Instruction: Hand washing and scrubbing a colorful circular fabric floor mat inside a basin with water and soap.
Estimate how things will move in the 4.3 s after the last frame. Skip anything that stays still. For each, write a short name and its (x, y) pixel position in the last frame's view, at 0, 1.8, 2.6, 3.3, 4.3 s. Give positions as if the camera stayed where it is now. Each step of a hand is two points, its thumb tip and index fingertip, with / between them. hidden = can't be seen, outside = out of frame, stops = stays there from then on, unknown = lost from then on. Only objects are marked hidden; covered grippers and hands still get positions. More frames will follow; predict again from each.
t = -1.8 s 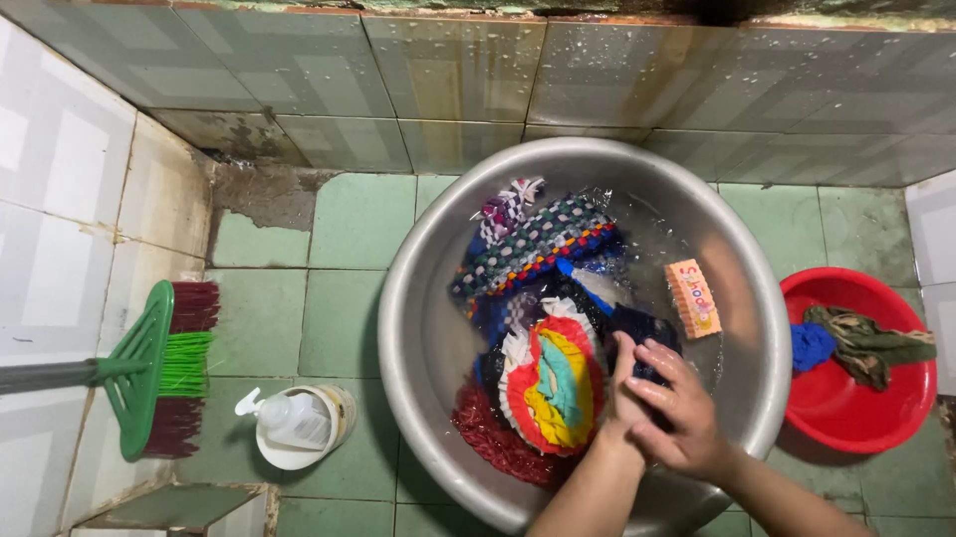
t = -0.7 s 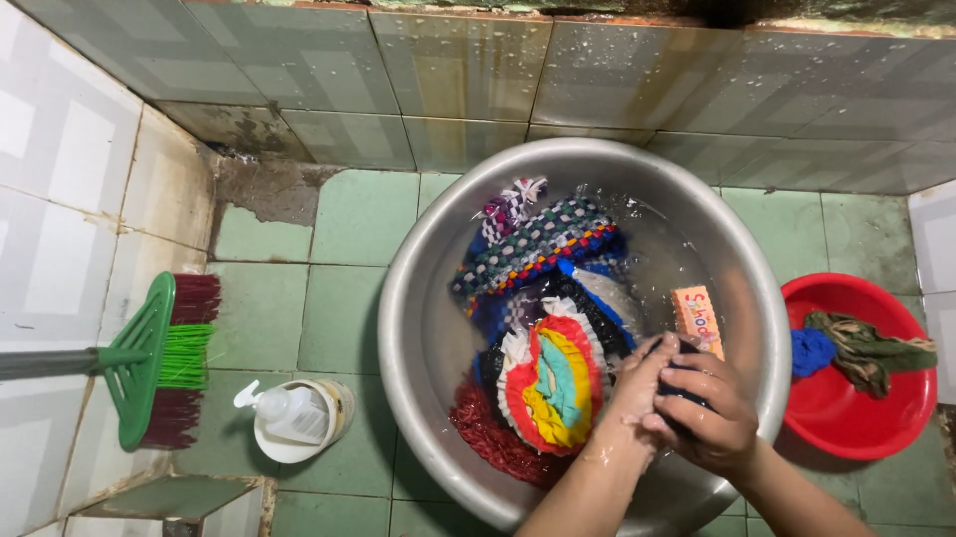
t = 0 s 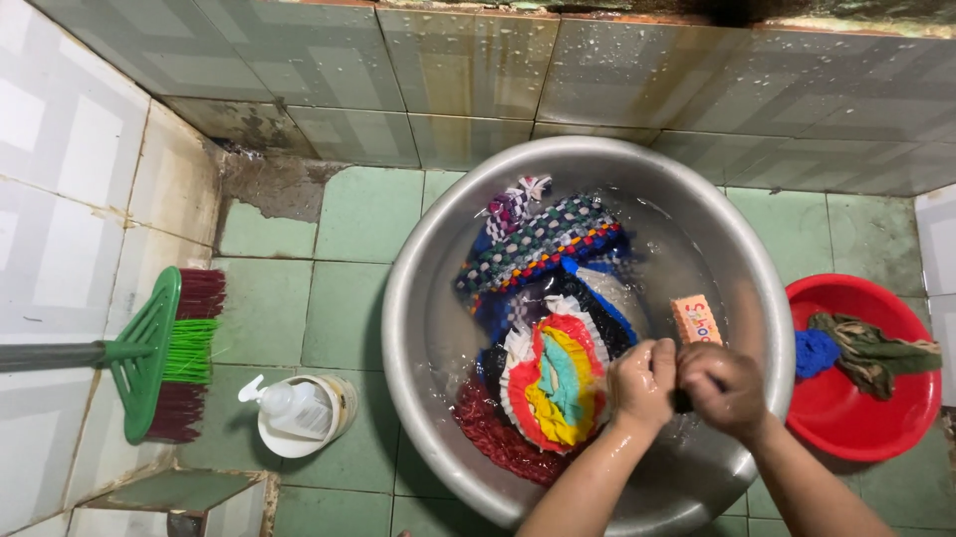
navy blue cloth: (681, 397) (676, 317) (662, 331) (666, 293) (675, 378)
left hand: (670, 341)/(664, 356) (658, 369)/(668, 348) (598, 368)/(582, 332) (605, 389)/(600, 354) (590, 334)/(641, 314)

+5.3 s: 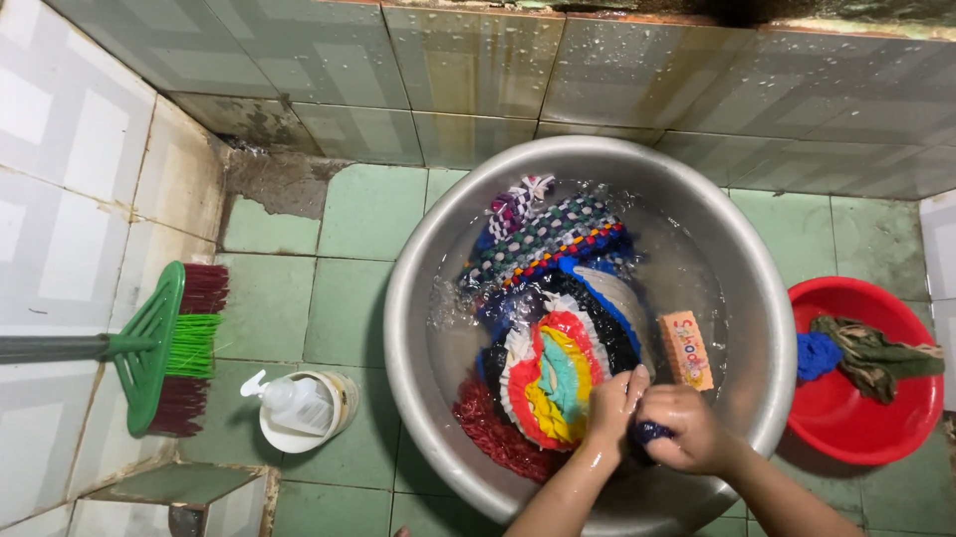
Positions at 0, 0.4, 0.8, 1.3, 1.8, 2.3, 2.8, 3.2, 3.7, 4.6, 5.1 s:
navy blue cloth: (647, 431) (682, 265) (624, 272) (632, 282) (644, 349) (655, 358) (654, 391) (687, 381) (679, 386) (721, 302) (645, 281)
left hand: (642, 368)/(640, 390) (606, 302)/(579, 267) (644, 391)/(624, 352) (640, 391)/(629, 372) (647, 348)/(678, 342) (613, 331)/(664, 327) (612, 326)/(664, 328) (628, 339)/(662, 328) (655, 335)/(672, 344) (636, 282)/(626, 301) (626, 332)/(614, 314)
right hand: (645, 439)/(648, 425) (784, 288)/(774, 271) (650, 355)/(643, 334) (692, 319)/(688, 321) (672, 335)/(687, 328) (691, 339)/(697, 342) (650, 418)/(660, 365) (695, 369)/(699, 334) (642, 413)/(663, 385) (790, 306)/(799, 290) (662, 356)/(645, 323)

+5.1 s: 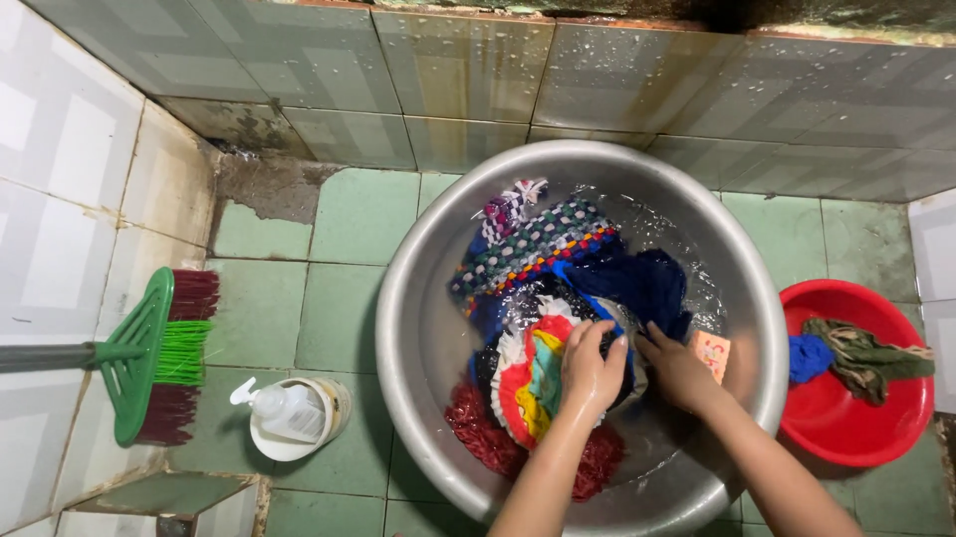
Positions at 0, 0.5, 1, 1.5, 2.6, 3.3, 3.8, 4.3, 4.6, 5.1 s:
navy blue cloth: (639, 286) (671, 328) (684, 376) (674, 399) (620, 320) (622, 316) (640, 324) (599, 334) (585, 326) (578, 336)
orange scrub brush: (708, 358) (708, 358) (708, 358) hidden (667, 391) (735, 332) (731, 292) (716, 339) (625, 348) (607, 346)
colorful round ruffled mat: (544, 373) (535, 395) stops
left hand: (621, 338)/(608, 320) (612, 350)/(614, 349) (597, 331)/(655, 315) (650, 338)/(661, 351) (581, 373)/(563, 342) (595, 359)/(590, 341) (590, 333)/(589, 315) (547, 373)/(541, 365) (545, 359)/(529, 346) (553, 357)/(557, 347)
right hand: (656, 361)/(640, 328) (716, 332)/(719, 317) (774, 357)/(743, 349) (636, 416)/(659, 404) (654, 396)/(695, 320) (731, 369)/(734, 321) (732, 301)/(720, 285) (710, 352)/(728, 330) (635, 368)/(652, 322) (625, 376)/(634, 332)

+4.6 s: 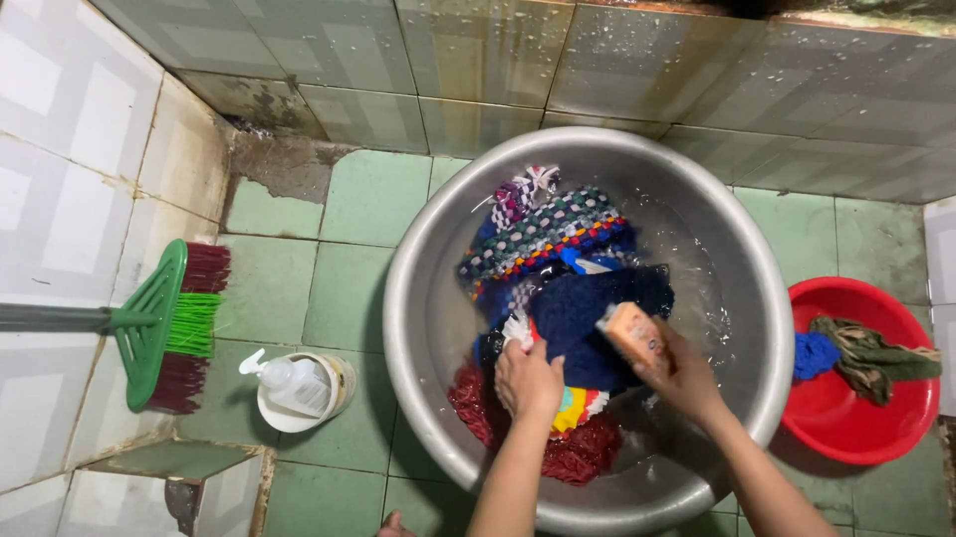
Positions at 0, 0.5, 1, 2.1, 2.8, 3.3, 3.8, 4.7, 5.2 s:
navy blue cloth: (595, 318) (586, 328) (594, 345) (599, 357) (632, 346) (628, 356) (625, 351) (602, 303) (603, 297)
orange scrub brush: (635, 339) (618, 333) (648, 316) (613, 331) (605, 356) (693, 330) (675, 321) (717, 338) (623, 356)
left hand: (553, 349)/(537, 335) (560, 348)/(564, 338) (564, 356)/(565, 352) (554, 369)/(557, 364) (564, 378)/(567, 375) (599, 331)/(595, 330) (593, 343)/(579, 335) (561, 385)/(563, 377) (555, 359)/(543, 350)
right hand: (642, 361)/(661, 317) (632, 369)/(643, 325) (645, 349)/(651, 313) (619, 361)/(622, 325) (616, 387)/(625, 349) (703, 334)/(694, 331) (688, 327)/(688, 329) (718, 361)/(724, 339) (632, 394)/(642, 351)

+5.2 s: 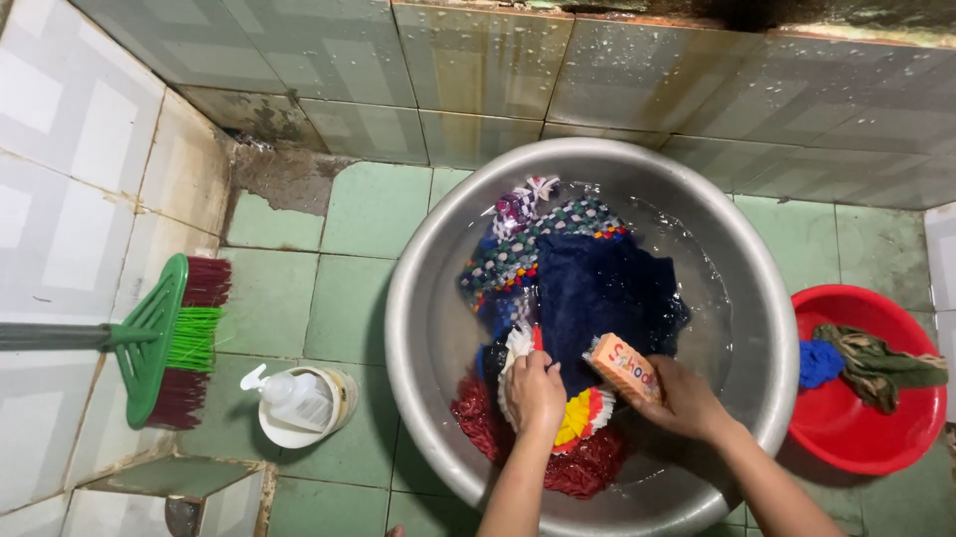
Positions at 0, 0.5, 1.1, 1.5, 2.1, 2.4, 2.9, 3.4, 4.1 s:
navy blue cloth: (605, 306) (611, 311) (590, 333) (596, 340) (657, 385) (659, 400) (651, 434) (664, 413) (923, 338)
orange scrub brush: (626, 368) (605, 377) (686, 314) stops
colorful round ruffled mat: (572, 406) (572, 406) (572, 406) (572, 406) (572, 406) (572, 406) (572, 406) (572, 406) (557, 381)
left hand: (557, 368)/(545, 359) (554, 368)/(564, 370) (550, 397)/(531, 383) (555, 399)/(537, 381) (605, 356)/(643, 335) (635, 359)/(651, 363) (617, 366)/(636, 394) (667, 427)/(639, 416) (561, 390)/(552, 381)
right hand: (636, 403)/(644, 359) (619, 394)/(626, 350) (650, 381)/(653, 331) (689, 377)/(683, 352) (685, 405)/(690, 343) (627, 430)/(647, 410) (627, 430)/(647, 436) (668, 400)/(661, 404) outside/(943, 355)

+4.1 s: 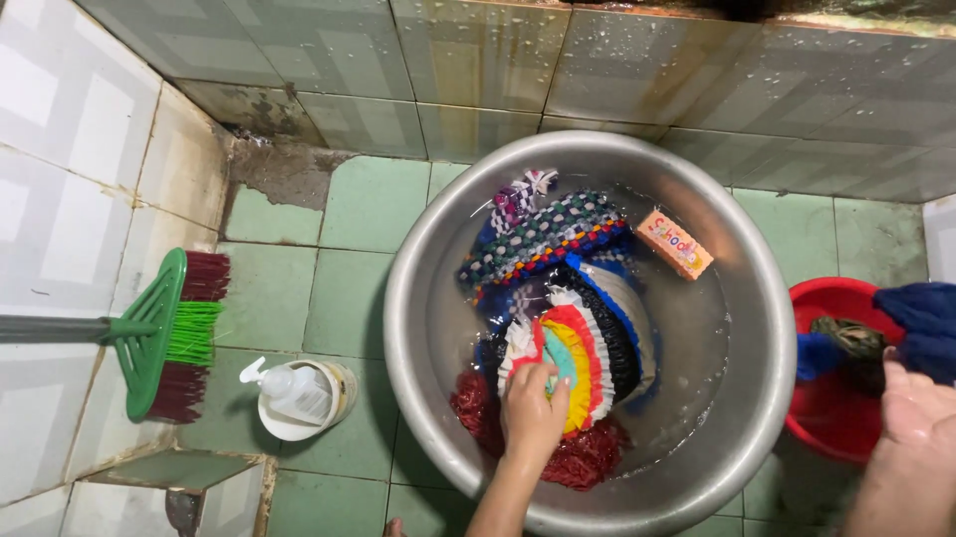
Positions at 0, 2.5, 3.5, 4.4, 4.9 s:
navy blue cloth: (923, 325) hidden (846, 340) stops
colorful round ruffled mat: (560, 362) (776, 364) (590, 302) (586, 310) (581, 311)
left hand: (563, 378)/(554, 369) (575, 360)/(597, 356) (485, 353)/(497, 346) (547, 418)/(535, 411) (594, 414)/(571, 359)

